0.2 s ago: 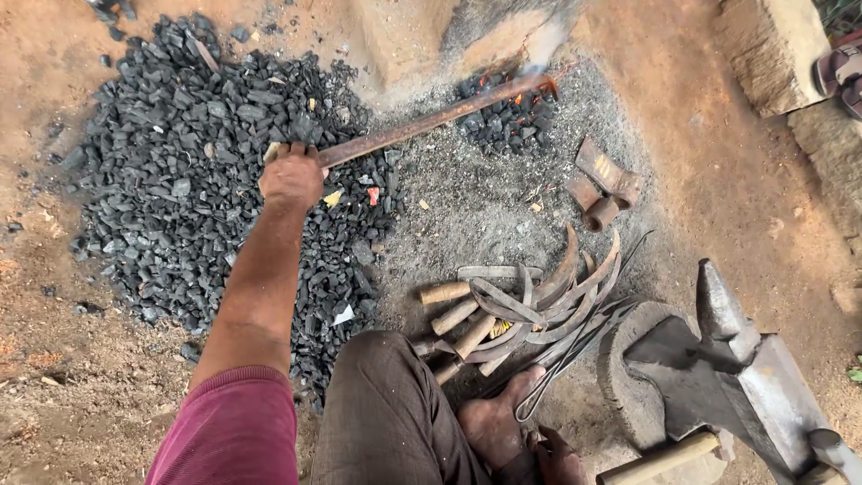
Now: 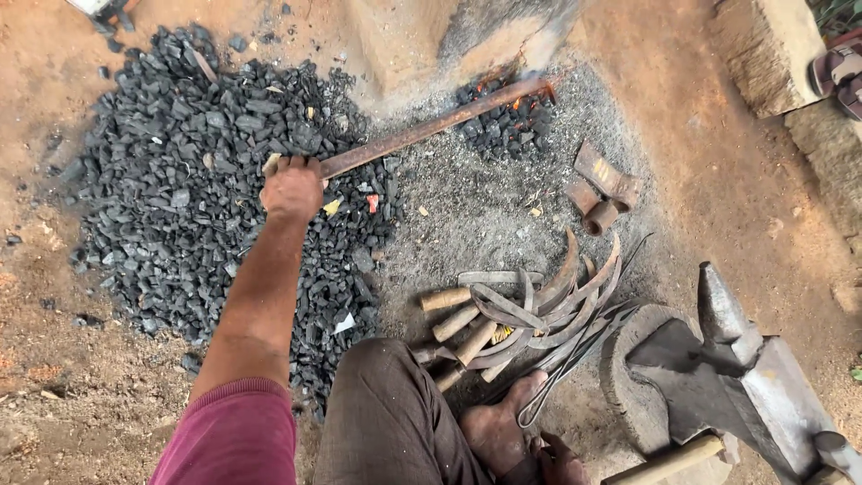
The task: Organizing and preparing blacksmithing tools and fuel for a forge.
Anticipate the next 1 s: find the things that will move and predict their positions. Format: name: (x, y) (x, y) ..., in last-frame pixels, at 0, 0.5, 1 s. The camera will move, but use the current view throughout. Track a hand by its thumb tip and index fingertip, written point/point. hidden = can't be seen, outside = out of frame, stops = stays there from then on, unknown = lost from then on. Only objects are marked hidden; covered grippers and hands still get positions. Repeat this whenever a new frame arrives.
right hand: (538, 447)/(542, 428) (539, 441)/(546, 424) (537, 413)/(549, 406)

